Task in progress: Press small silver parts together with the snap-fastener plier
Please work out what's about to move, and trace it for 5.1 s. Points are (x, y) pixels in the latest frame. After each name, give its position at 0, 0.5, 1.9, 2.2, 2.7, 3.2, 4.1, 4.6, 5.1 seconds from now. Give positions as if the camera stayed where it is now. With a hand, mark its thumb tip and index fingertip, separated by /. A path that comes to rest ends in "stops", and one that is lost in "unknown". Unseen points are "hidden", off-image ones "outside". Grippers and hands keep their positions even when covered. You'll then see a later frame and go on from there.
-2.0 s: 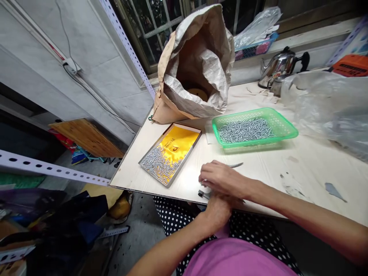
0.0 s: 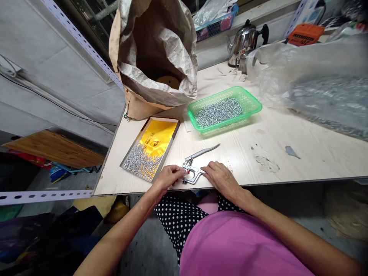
small silver part: (186, 172) (188, 174) (187, 181) stops
left hand: (187, 171)/(185, 174) (192, 174)/(186, 178) (192, 182)/(186, 183) (191, 182)/(186, 182) (190, 182)/(186, 182) (191, 181)/(186, 181) (192, 180)/(185, 182) (193, 181)/(185, 182) (188, 178)/(185, 177)
right hand: (204, 173)/(202, 171) (204, 172)/(202, 171) (206, 177)/(204, 155) (206, 179)/(205, 155) (210, 154)/(208, 155) (212, 154)/(209, 157) (207, 151)/(203, 152) (203, 174)/(204, 155) (205, 175)/(207, 163)

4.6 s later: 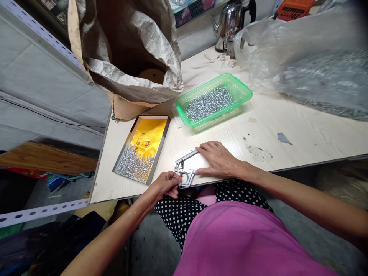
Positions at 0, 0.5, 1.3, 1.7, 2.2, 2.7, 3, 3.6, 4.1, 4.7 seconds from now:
silver snap-fastener plier: (188, 168) (188, 170) (194, 159) (195, 159) (187, 163) (188, 165) (186, 167) (186, 163) (190, 162) (191, 161)
small silver part: hidden hidden hidden hidden hidden hidden hidden hidden (174, 165) (185, 171)
left hand: (186, 179)/(179, 181) (181, 177)/(179, 177) (198, 159)/(195, 150) (199, 156)/(196, 156) (211, 177)/(210, 167) (219, 193)/(219, 188) (157, 179)/(161, 175) (144, 157)/(145, 160) (175, 165)/(176, 165) (188, 171)/(185, 173)
right hand: (196, 172)/(196, 152) (199, 172)/(200, 160) (202, 157)/(202, 151) (200, 153)/(201, 153) (209, 147)/(210, 147) (179, 174)/(182, 174) (175, 171)/(175, 173) (190, 163)/(190, 163) (203, 166)/(201, 167) (205, 164)/(205, 166)

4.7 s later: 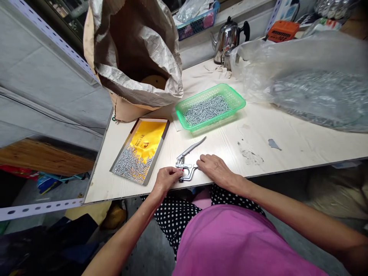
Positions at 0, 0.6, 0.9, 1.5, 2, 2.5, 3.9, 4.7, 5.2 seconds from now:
silver snap-fastener plier: (189, 163) (189, 163) (189, 163) (189, 165) (190, 166) (190, 165) (191, 167) (198, 162) (195, 160)
left hand: (185, 171)/(182, 174) (183, 173)/(180, 178) (185, 173)/(179, 180) (187, 177)/(179, 183) (189, 179)/(179, 184) (189, 178)/(178, 183) (192, 178)/(182, 182) (204, 171)/(200, 154) (202, 159)/(197, 159)
right hand: (202, 166)/(201, 168) (203, 166)/(202, 168) (204, 166)/(202, 169) (202, 167)/(201, 169) (201, 171)/(198, 163) (206, 172)/(195, 147) (206, 169)/(203, 154) (208, 170)/(206, 157) (203, 156)/(204, 157)

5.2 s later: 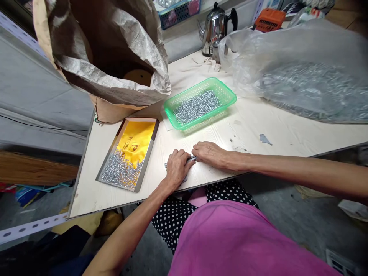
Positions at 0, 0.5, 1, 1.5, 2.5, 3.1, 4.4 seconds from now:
silver snap-fastener plier: (187, 162) (180, 162) (175, 167) (175, 171) (175, 167) (175, 165) (180, 167)
small silver part: hidden hidden hidden hidden hidden (151, 171) (175, 180)
left hand: (195, 160)/(190, 160) (198, 170)/(194, 156) (208, 182)/(202, 166) (207, 182)/(202, 168) (130, 165)/(131, 166) (150, 171)/(152, 171) (178, 179)/(175, 184)
right hand: (196, 157)/(197, 158) (196, 160)/(196, 148) (177, 155)/(178, 154) (159, 173)/(161, 175) (184, 170)/(183, 171) (186, 169)/(186, 170) (195, 173)/(183, 147)

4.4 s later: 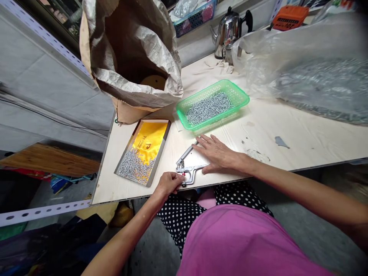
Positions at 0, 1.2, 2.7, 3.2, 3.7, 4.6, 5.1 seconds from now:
silver snap-fastener plier: (189, 166) (191, 166) (187, 167) (185, 169) (181, 177) (183, 171) (185, 164)
small silver part: hidden hidden hidden hidden hidden (149, 154) (178, 175)
left hand: (187, 177)/(184, 182) (193, 177)/(190, 166) (207, 178)/(207, 165) (221, 188)/(215, 174) (223, 209)/(222, 201) (148, 154)/(150, 156) (179, 175)/(177, 179)
right hand: (204, 172)/(193, 146) (201, 168)/(201, 157) (201, 161)/(204, 155) (186, 162)/(186, 161) (171, 178)/(174, 178) (198, 176)/(198, 175) (198, 171)/(200, 173)

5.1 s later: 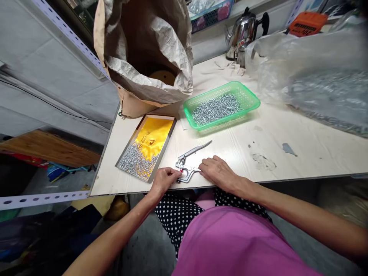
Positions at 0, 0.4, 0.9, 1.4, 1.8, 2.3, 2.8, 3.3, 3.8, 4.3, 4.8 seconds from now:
silver snap-fastener plier: (189, 163) (189, 163) (191, 163) (191, 166) (192, 167) (192, 167) (192, 167) (192, 168) (197, 166) (198, 164) (198, 163)
small silver part: (181, 173) (181, 174) (185, 174) (185, 178) (185, 179) (186, 179) (187, 178) (186, 179) hidden hidden hidden
left hand: (182, 173)/(179, 177) (183, 172)/(180, 177) (190, 172)/(182, 179) (189, 176)/(184, 180) (189, 179)/(185, 182) (192, 179)/(185, 184) (193, 179)/(184, 184) (193, 178)/(184, 184) (201, 175)/(200, 158) (204, 168)/(201, 160) (203, 166)/(200, 157)
right hand: (201, 171)/(203, 173) (202, 168)/(203, 171) (205, 165)/(205, 169) (204, 167)/(206, 172) (207, 170)/(208, 174) (206, 169)/(206, 173) (205, 174)/(197, 148) (203, 170)/(202, 156) (204, 171)/(202, 157) (207, 166)/(205, 161) (205, 166)/(203, 158)

